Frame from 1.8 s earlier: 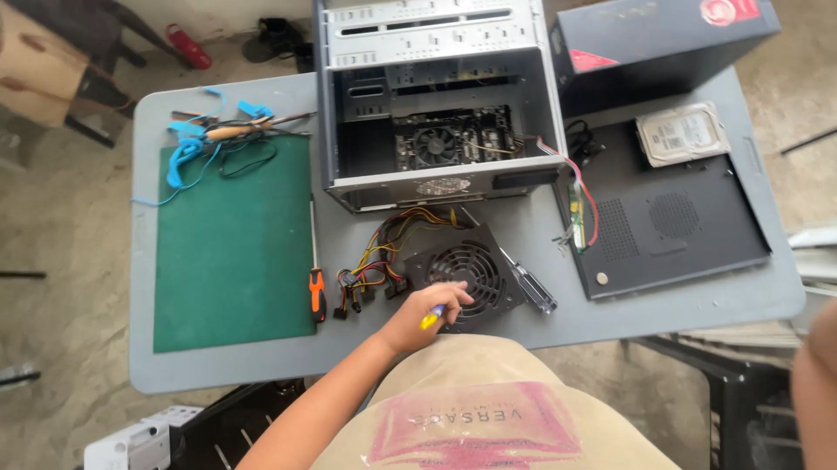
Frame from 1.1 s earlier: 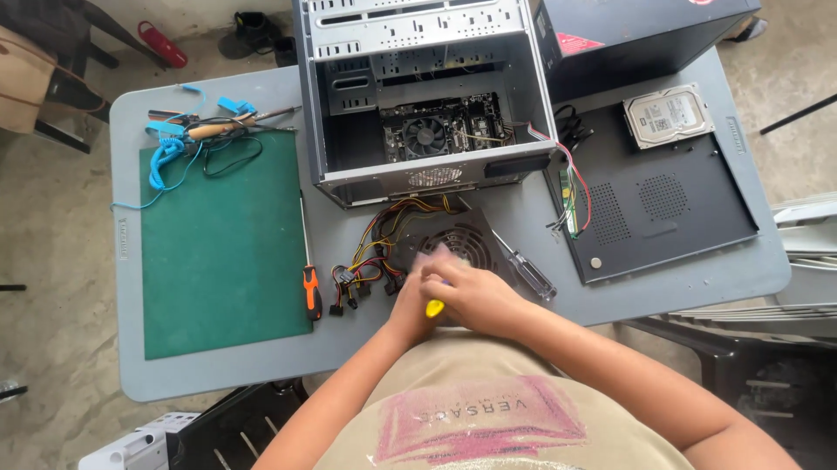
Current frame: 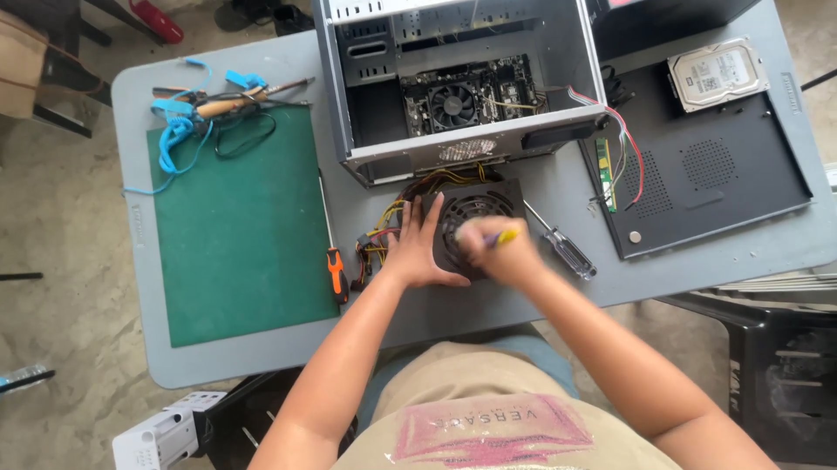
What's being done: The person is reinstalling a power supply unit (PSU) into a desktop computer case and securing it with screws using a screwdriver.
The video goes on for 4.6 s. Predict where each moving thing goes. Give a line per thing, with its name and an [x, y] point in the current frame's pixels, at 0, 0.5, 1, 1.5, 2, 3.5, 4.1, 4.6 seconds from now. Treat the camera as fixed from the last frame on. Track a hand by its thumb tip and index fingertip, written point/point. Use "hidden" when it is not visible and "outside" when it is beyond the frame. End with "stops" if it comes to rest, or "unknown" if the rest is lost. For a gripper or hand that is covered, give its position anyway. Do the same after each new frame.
blue and yellow paintbrush: [489, 239] [487, 264] [568, 190] [587, 210] stops
screwdriver with clear and dark handle: [558, 244] [558, 244] [558, 244] [618, 235] [646, 179] [563, 190] [583, 182] [570, 173]
black power supply unit with cables: [476, 230] [489, 228] [496, 243] [489, 245] stops
left hand: [466, 286]/[441, 195] [479, 293]/[445, 197] [486, 300]/[440, 207] [476, 290]/[432, 229] [450, 271]/[434, 236] [451, 243]/[441, 225] [550, 198]/[534, 189] [547, 209]/[525, 186]
right hand: [463, 240]/[472, 246] [467, 259]/[478, 265] [584, 224]/[605, 208] [632, 255]/[648, 231] [705, 141]/[704, 138] [556, 198]/[556, 194] [580, 166]/[575, 142] [541, 174]/[559, 152]

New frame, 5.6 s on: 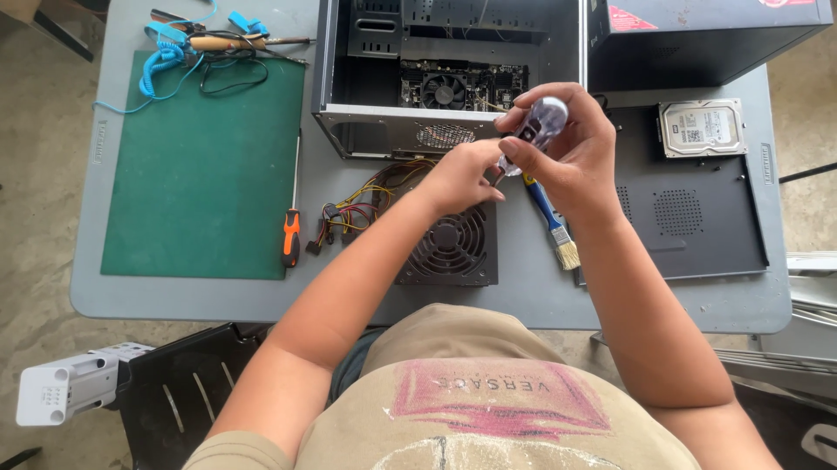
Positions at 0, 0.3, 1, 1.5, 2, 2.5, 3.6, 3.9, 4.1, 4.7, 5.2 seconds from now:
screwdriver with clear and dark handle: [528, 137] [545, 146] [546, 146] [555, 155] [589, 225] [594, 234] [544, 254] [536, 265] [536, 257] [512, 257] [517, 227]
left hand: [504, 198]/[498, 171] [509, 198]/[502, 177] [510, 201]/[504, 188] [482, 211]/[492, 188] [476, 185]/[480, 182] [358, 254]/[359, 247] [509, 273]/[523, 251] [461, 293]/[461, 227] [461, 289]/[460, 224] [460, 287]/[457, 223] [464, 282]/[458, 222]
right hand: [503, 142]/[522, 106] [504, 137]/[529, 99] [539, 123]/[548, 85] [562, 117]/[563, 113] [636, 172]/[614, 186] [663, 195]/[638, 206] [544, 255]/[560, 233] [562, 281]/[552, 258] [578, 277]/[557, 246] [533, 295]/[525, 239] [556, 238]/[540, 206]

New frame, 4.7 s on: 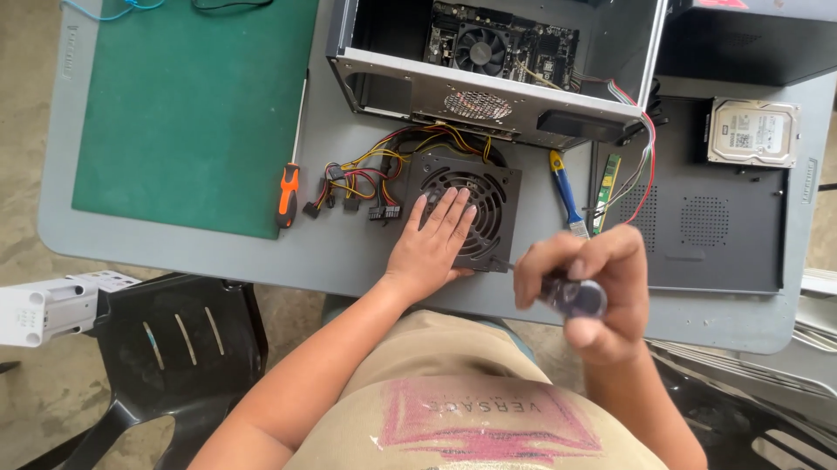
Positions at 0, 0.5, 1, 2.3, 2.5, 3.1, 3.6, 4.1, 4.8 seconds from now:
screwdriver with clear and dark handle: [560, 291] [573, 258] [572, 274] [608, 297] [616, 335] [492, 279] [480, 272] [418, 259] [372, 287]
left hand: [466, 274]/[474, 208] [471, 270]/[475, 207] [468, 271]/[477, 210] [499, 266]/[502, 260] [500, 265]/[496, 262] [346, 212]/[349, 214] [335, 213]/[343, 205] [380, 244]/[392, 202] [415, 257]/[420, 247]
right hand: [582, 345]/[577, 270] [629, 288]/[605, 234] [638, 277]/[569, 273] [643, 270]/[641, 276] [689, 327]/[681, 340] [561, 268]/[546, 277] [550, 252]/[540, 270] [428, 269]/[460, 230] [351, 309]/[339, 260]

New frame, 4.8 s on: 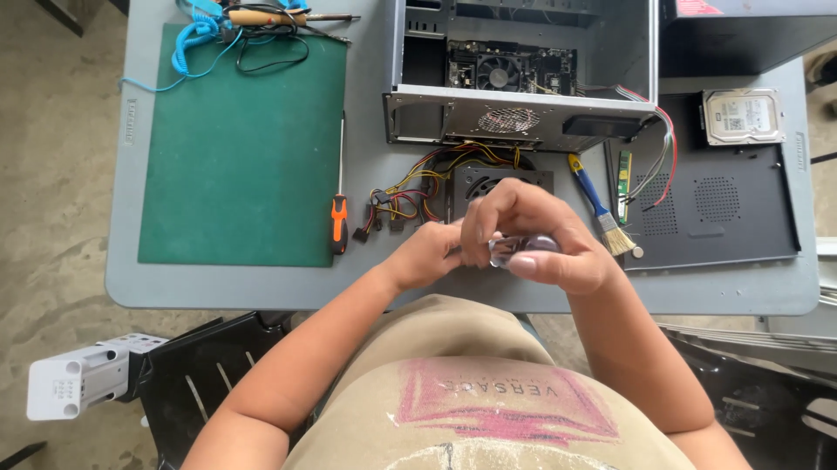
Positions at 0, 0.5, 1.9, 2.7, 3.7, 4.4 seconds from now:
screwdriver with clear and dark handle: [517, 248] [541, 227] [516, 219] [533, 215] [544, 227] [521, 217]
left hand: [477, 255]/[480, 246] [499, 253]/[491, 243] [497, 255]/[486, 236] [493, 260]/[492, 233] [488, 253]/[490, 238] [493, 264]/[483, 240]
right hand: [508, 265]/[476, 235] [526, 215]/[547, 197] [507, 240]/[523, 184] [508, 244]/[523, 185] [510, 248]/[515, 184] [496, 266]/[500, 193]

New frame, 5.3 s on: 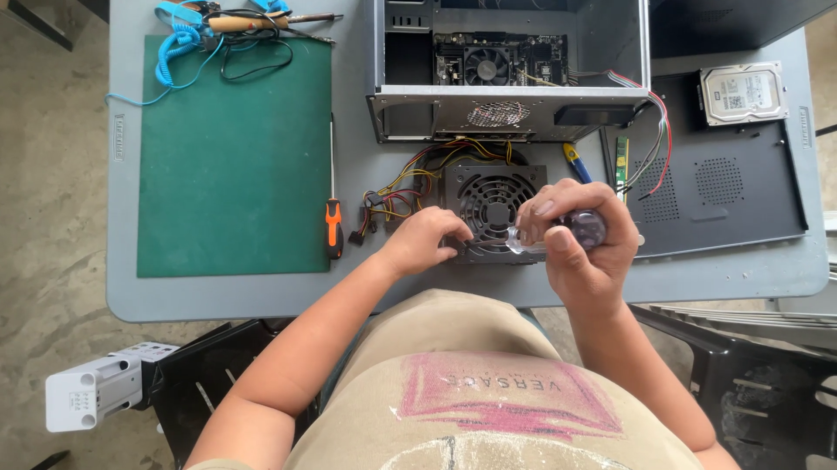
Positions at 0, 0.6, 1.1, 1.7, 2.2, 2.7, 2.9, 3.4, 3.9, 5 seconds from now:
screwdriver with clear and dark handle: [543, 235] [547, 238] [544, 235] [539, 246] [569, 229] [562, 158] [552, 162] [521, 142] [487, 145] [500, 127]
left hand: [453, 254]/[465, 238] [452, 253]/[465, 241] [453, 255]/[469, 244] [493, 267]/[493, 229] [455, 249]/[452, 244] [411, 235]/[412, 216] [434, 222]/[426, 195] [469, 243]/[450, 184] [470, 189]/[470, 142] [473, 178]/[477, 167]
right hand: [553, 230]/[543, 218] [563, 229]/[553, 220] [565, 226]/[555, 215] [526, 265]/[515, 219] [609, 202]/[589, 208] [612, 107]/[605, 134] [578, 121]/[576, 139] [507, 119]/[567, 103] [485, 167]/[472, 139] [473, 135]/[487, 86]

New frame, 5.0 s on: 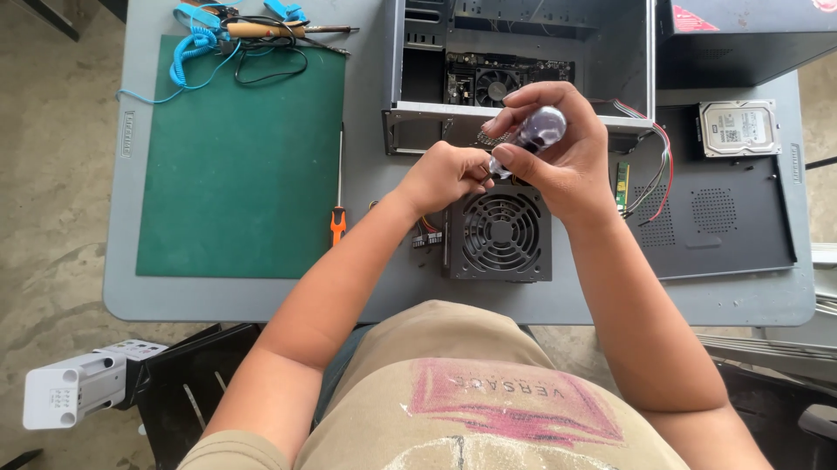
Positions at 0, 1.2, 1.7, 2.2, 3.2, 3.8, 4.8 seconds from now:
screwdriver with clear and dark handle: [522, 144] [560, 156] [561, 149] [547, 155] [510, 132] [521, 118] [525, 116]
left hand: [481, 191]/[486, 180] [468, 200]/[479, 185] [410, 262]/[411, 243] [425, 220]/[433, 207] [484, 174]/[478, 168] [487, 173]/[487, 163] [495, 172]/[478, 161]
right hand: [495, 150]/[511, 105] [569, 120]/[570, 126] [592, 93]/[589, 122] [561, 120]/[565, 133] [509, 91]/[551, 100] [493, 115]/[509, 66] [489, 120]/[501, 90]

